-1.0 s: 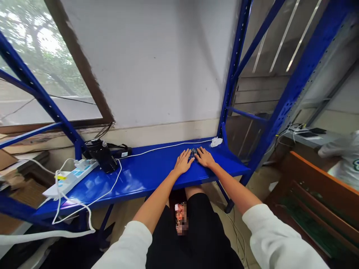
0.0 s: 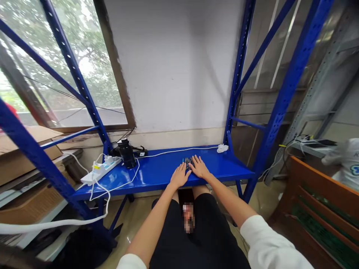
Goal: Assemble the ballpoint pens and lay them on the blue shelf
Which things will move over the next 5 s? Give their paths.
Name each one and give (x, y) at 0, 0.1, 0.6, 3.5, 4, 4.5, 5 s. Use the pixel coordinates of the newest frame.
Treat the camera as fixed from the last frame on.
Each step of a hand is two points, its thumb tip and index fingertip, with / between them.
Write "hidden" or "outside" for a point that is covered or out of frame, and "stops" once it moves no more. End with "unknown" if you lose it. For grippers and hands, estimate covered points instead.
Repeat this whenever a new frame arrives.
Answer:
bunch of grey pens: (189, 162) (189, 163) (190, 164) (192, 170) stops
light blue ballpoint pen: hidden hidden (179, 166) hidden hidden hidden (184, 203)
left hand: (190, 171)/(187, 164) (188, 173)/(185, 166) (183, 178)/(183, 172) (201, 244)/(204, 244) (203, 247)/(207, 247) (188, 232)/(193, 227) (182, 197)/(194, 191)

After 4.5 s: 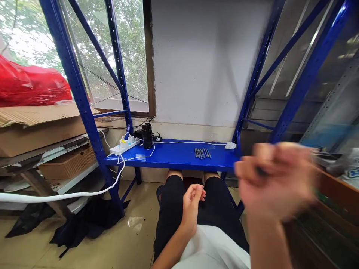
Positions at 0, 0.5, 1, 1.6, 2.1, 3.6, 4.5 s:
light blue ballpoint pen: hidden (201, 163) (198, 173) (193, 177) (194, 177) (194, 178) (187, 176)
left hand: (201, 186)/(203, 187) (197, 163)/(206, 164) (198, 174)/(199, 173) (192, 175)/(191, 175) (194, 177)/(194, 175) (195, 177)/(193, 178) (184, 174)/(185, 173)

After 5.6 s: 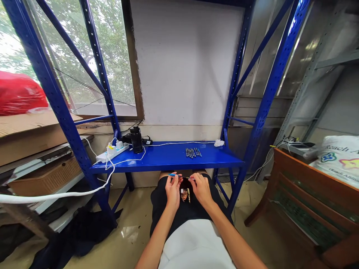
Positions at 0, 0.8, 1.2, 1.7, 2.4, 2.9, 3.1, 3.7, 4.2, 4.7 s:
light blue ballpoint pen: (176, 176) (185, 178) stops
left hand: (177, 176)/(176, 174) (188, 179)/(187, 176) (188, 179)/(187, 176) (185, 179)/(185, 177) (184, 180)/(184, 178) (183, 180)/(184, 178) (184, 181)/(184, 178) stops

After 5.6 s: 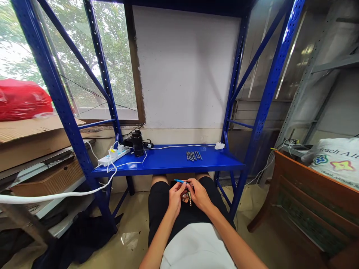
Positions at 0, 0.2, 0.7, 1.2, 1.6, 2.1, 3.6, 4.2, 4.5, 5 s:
left hand: (186, 184)/(186, 181) (185, 184)/(185, 181) (185, 184)/(186, 181) (186, 184)/(187, 181) (188, 184)/(188, 181) (183, 184)/(183, 182) (179, 181)/(178, 182) stops

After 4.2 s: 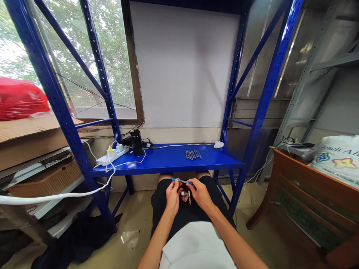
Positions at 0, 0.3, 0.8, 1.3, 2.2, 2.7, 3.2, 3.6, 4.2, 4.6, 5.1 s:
light blue ballpoint pen: (182, 181) (181, 181) (179, 182) (179, 182) (181, 181) (191, 182) (208, 189) (207, 188) (201, 186) (191, 180) (182, 173)
left hand: (178, 180)/(179, 181) (179, 181)/(180, 182) (176, 181)/(178, 182) (179, 182)/(180, 181) (180, 181)/(181, 179) (189, 186)/(189, 181) (186, 185)/(188, 184) (191, 189)/(190, 185) (196, 190)/(196, 186) (184, 182)/(185, 181) (179, 183)/(181, 182)
right hand: (188, 184)/(186, 184) (189, 182)/(188, 188) (184, 186)/(182, 186) (186, 183)/(185, 190) (190, 181)/(189, 188) (200, 174)/(200, 177) (215, 180)/(217, 187) (214, 179)/(216, 186) (212, 179)/(212, 186) (202, 177)/(198, 180) (181, 179)/(180, 178)

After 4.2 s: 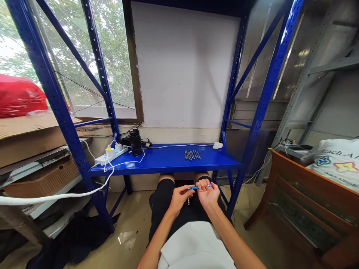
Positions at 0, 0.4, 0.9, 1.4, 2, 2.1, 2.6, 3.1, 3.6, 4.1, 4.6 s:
light blue ballpoint pen: (200, 187) (191, 181) (182, 173) (171, 156) (163, 158) stops
grey ballpoint pen: hidden hidden hidden hidden (183, 154) (181, 154) (182, 155) (183, 168) (185, 195) stops
left hand: (194, 191)/(195, 186) (183, 182)/(184, 182) (178, 183)/(179, 182) (175, 184)/(177, 186) (176, 184)/(179, 187) (176, 184)/(180, 187) (176, 184)/(179, 187) (178, 185)/(182, 186) (180, 189)/(187, 189) (183, 197)/(185, 195) (183, 195)/(183, 191)
right hand: (211, 180)/(210, 186) (201, 178)/(197, 180) (180, 180)/(178, 179) (167, 161)/(168, 157) (181, 159)/(182, 159) (182, 159)/(182, 159) (181, 157)/(183, 155) unknown

